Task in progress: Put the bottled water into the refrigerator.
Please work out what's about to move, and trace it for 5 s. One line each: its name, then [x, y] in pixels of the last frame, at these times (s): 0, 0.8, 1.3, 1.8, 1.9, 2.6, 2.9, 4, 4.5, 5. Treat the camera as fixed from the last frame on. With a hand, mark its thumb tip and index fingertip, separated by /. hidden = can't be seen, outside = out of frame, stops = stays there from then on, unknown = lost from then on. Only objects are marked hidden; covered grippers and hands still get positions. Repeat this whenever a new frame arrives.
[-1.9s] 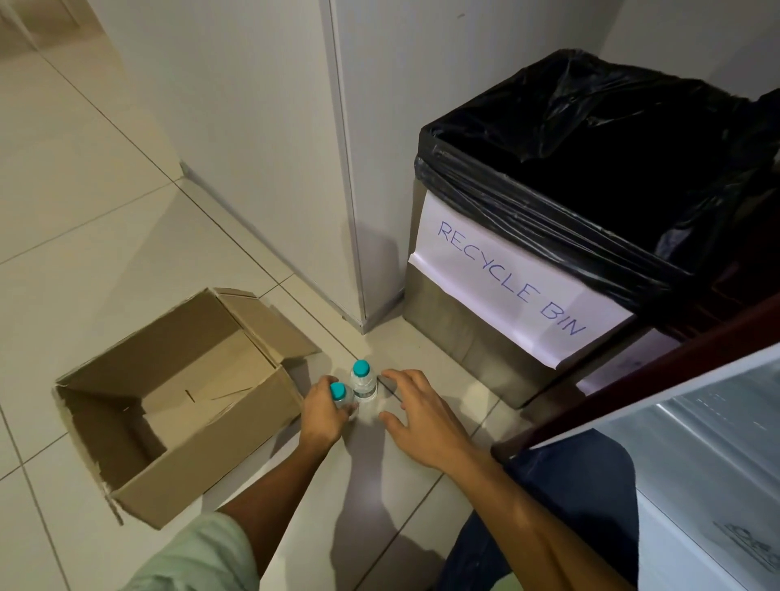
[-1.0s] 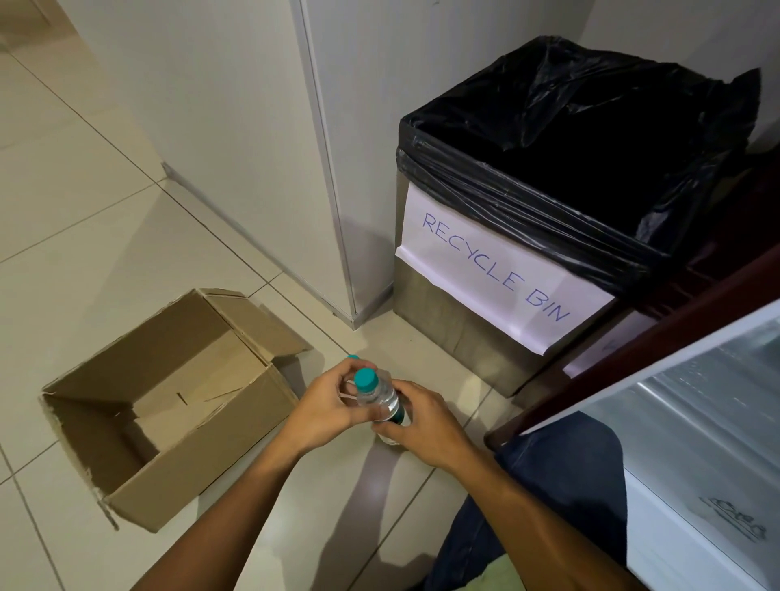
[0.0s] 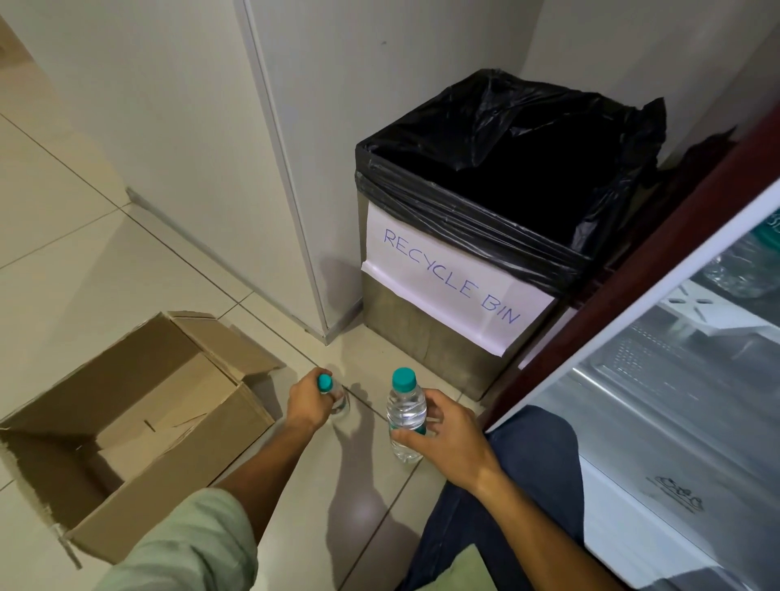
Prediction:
small water bottle with teal cap: [407, 416] [464, 436] [555, 443] [670, 465] [706, 481] outside outside hidden hidden outside
small water bottle with teal cap: [333, 395] [385, 422] [497, 469] [646, 525] [683, 539] outside outside hidden hidden hidden
left hand: [339, 392]/[330, 374] [364, 378]/[372, 360] [481, 407]/[476, 359] [666, 425]/[556, 408] [706, 426]/[577, 409] outside outside unknown
right hand: [394, 434]/[403, 398] [451, 458]/[455, 401] [547, 468]/[547, 398] [665, 488]/[671, 406] [694, 500]/[705, 410] outside outside unknown

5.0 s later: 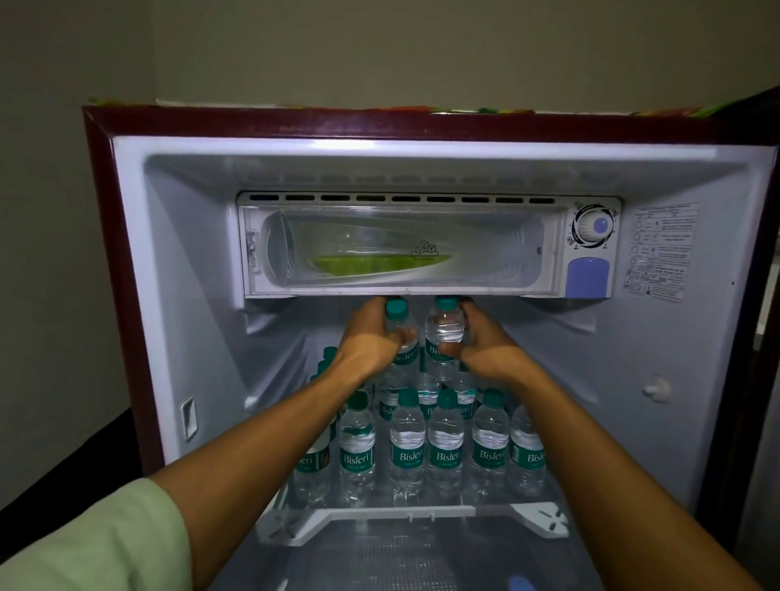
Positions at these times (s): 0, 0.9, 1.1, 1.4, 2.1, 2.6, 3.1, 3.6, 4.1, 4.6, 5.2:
small water bottle with teal cap: [444, 339] [435, 351] [433, 358] [431, 368] [424, 384] [425, 393] [427, 397] hidden hidden hidden hidden
small water bottle with teal cap: [400, 340] [396, 362] [395, 372] [397, 383] [390, 397] [388, 403] [389, 406] hidden hidden hidden hidden
left hand: [416, 330]/[408, 310] [413, 346]/[398, 334] [410, 358]/[397, 343] [411, 372]/[397, 360] [403, 385]/[393, 373] [396, 388]/[393, 377] [391, 393]/[409, 353] [422, 418]/[412, 389] [415, 416]/[412, 393] [410, 412]/[416, 395] [410, 408]/[400, 388]
right hand: [435, 346]/[438, 308] [426, 358]/[428, 301] [427, 369]/[426, 317] [424, 376]/[423, 327] [424, 398]/[423, 353] [424, 404]/[427, 358] [422, 399]/[429, 373] [420, 400]/[442, 392] [438, 414]/[437, 390] [439, 415]/[433, 384] [434, 386]/[434, 358]

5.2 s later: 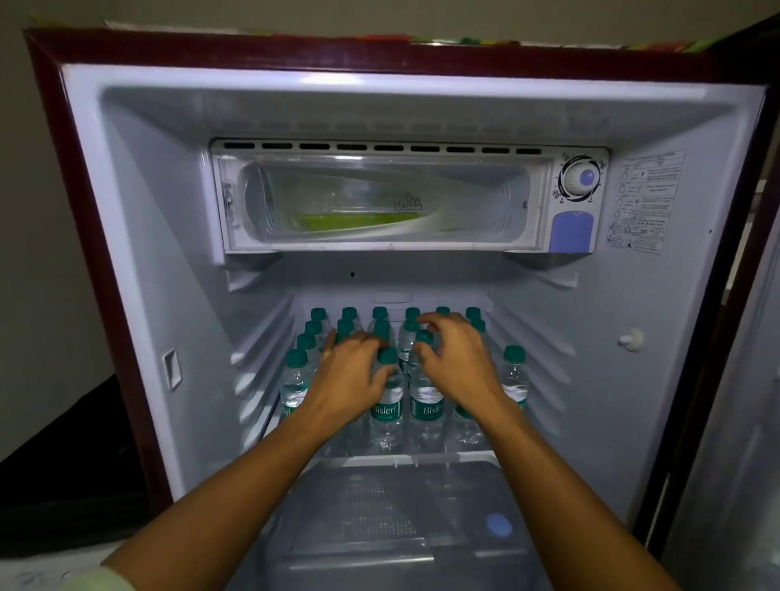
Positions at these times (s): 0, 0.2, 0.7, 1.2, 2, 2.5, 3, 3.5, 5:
left hand: [394, 364]/[385, 345] [378, 383]/[376, 355] [382, 480]/[377, 452] [399, 493]/[381, 454] [397, 494]/[379, 450] [396, 493]/[380, 452] [384, 504]/[381, 453] [376, 516]/[380, 455] [391, 528]/[380, 447]
right hand: [418, 342]/[419, 316] [428, 365]/[429, 340] [436, 478]/[441, 443] [414, 502]/[443, 452] [427, 494]/[446, 450] [424, 492]/[445, 448] [428, 512]/[444, 451] [424, 524]/[442, 446] [413, 536]/[442, 444]

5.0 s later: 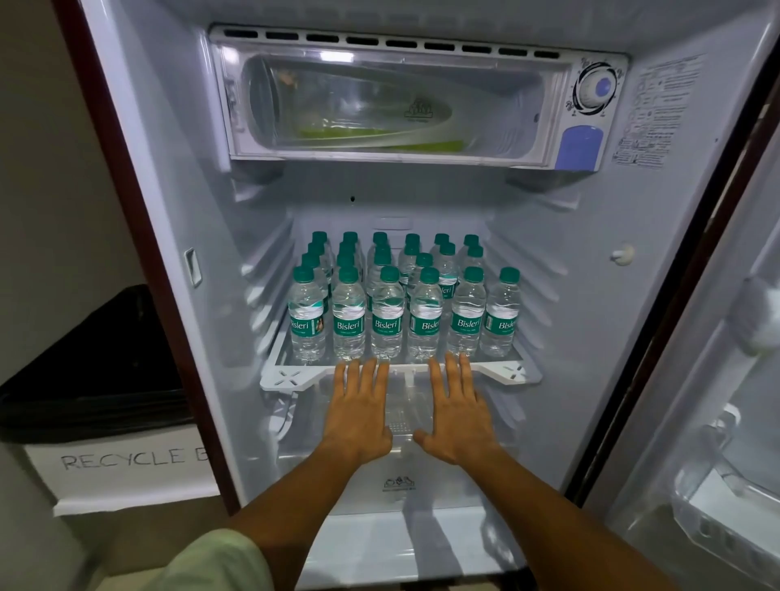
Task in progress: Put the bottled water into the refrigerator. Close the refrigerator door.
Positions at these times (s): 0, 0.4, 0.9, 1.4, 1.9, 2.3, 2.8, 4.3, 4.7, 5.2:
maroon refrigerator door: [713, 408] [713, 408] [713, 408] [713, 408] [713, 408] [713, 408] [713, 408] outside outside outside
left hand: [390, 422]/[381, 357] [391, 421]/[379, 356] [393, 413]/[382, 355] [380, 373]/[381, 333] [337, 285]/[349, 240] outside outside unknown
right hand: [409, 429]/[437, 355] [409, 430]/[438, 355] [410, 426]/[438, 354] [429, 401]/[429, 334] [448, 304]/[426, 229] [420, 21]/[441, 11] outside unknown

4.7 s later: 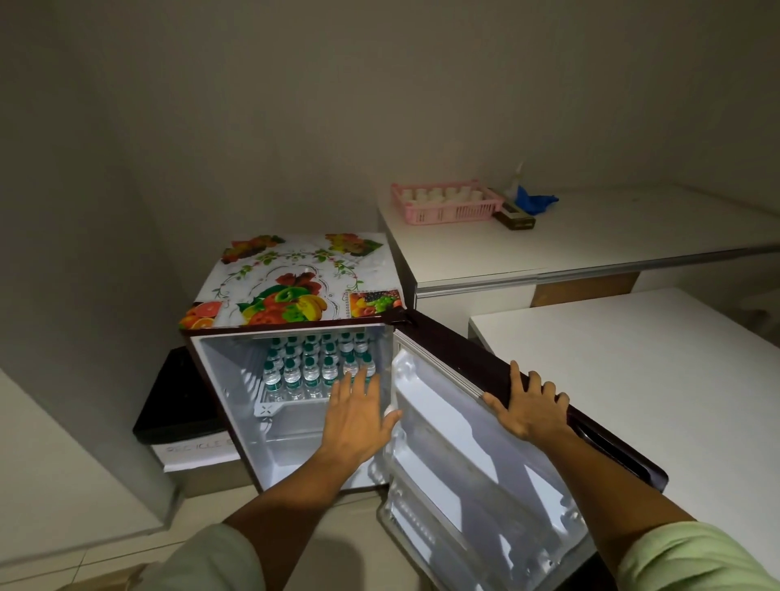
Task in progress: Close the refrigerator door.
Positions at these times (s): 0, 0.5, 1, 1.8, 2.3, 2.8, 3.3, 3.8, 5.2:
maroon refrigerator door: [500, 463] [465, 480] [424, 480] [358, 476] [352, 482] [342, 466] [332, 451] [331, 438] [342, 417]
left hand: [399, 406]/[375, 368] [342, 448]/[322, 403] [307, 488]/[287, 438] [294, 486]/[254, 458] [287, 492]/[265, 471] [231, 460]/[229, 436] [203, 408]/[207, 389] [200, 377]/[206, 367] [206, 334]/[214, 328]
right hand: [486, 391]/[516, 362] [438, 428]/[483, 391] [369, 468]/[416, 424] [306, 469]/[336, 418] [294, 450]/[314, 410] [268, 418]/[291, 391] [248, 385]/[277, 372] [239, 362]/[271, 360] [238, 331]/[265, 322]

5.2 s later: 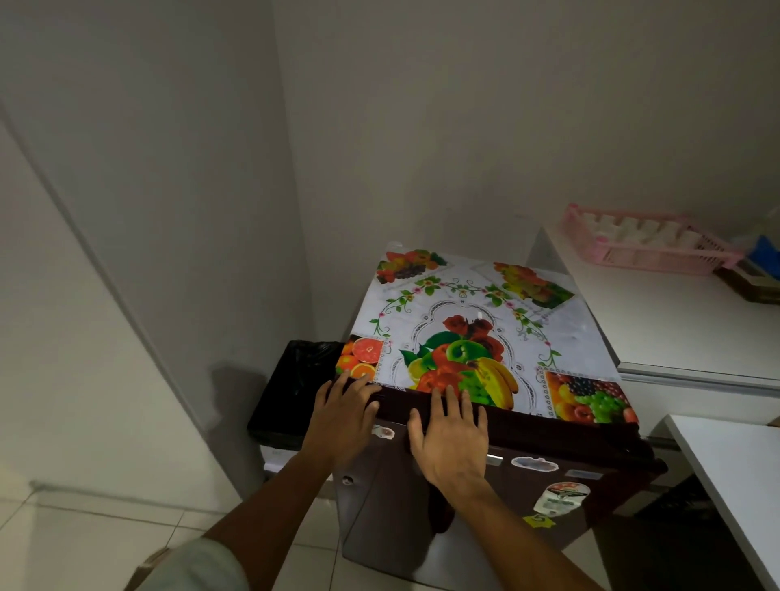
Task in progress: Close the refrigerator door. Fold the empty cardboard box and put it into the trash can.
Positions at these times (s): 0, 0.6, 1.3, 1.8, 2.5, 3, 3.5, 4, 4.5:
maroon refrigerator door: [469, 494] [415, 454] [415, 454] [415, 454] hidden hidden hidden hidden hidden
open brown cardboard box: [146, 569] [146, 569] [146, 569] [146, 569] [146, 569] [146, 569] [146, 569] outside outside
left hand: [373, 400]/[378, 386] [354, 407]/[338, 381] [142, 542]/[111, 525] outside outside outside outside outside outside
right hand: [415, 410]/[438, 392] [382, 410]/[386, 386] [189, 523]/[192, 481] [83, 575]/[88, 523] [96, 551]/[98, 518] [116, 588]/[128, 551] [177, 589]/[177, 565] [201, 587]/[208, 561] [194, 582]/[189, 583]

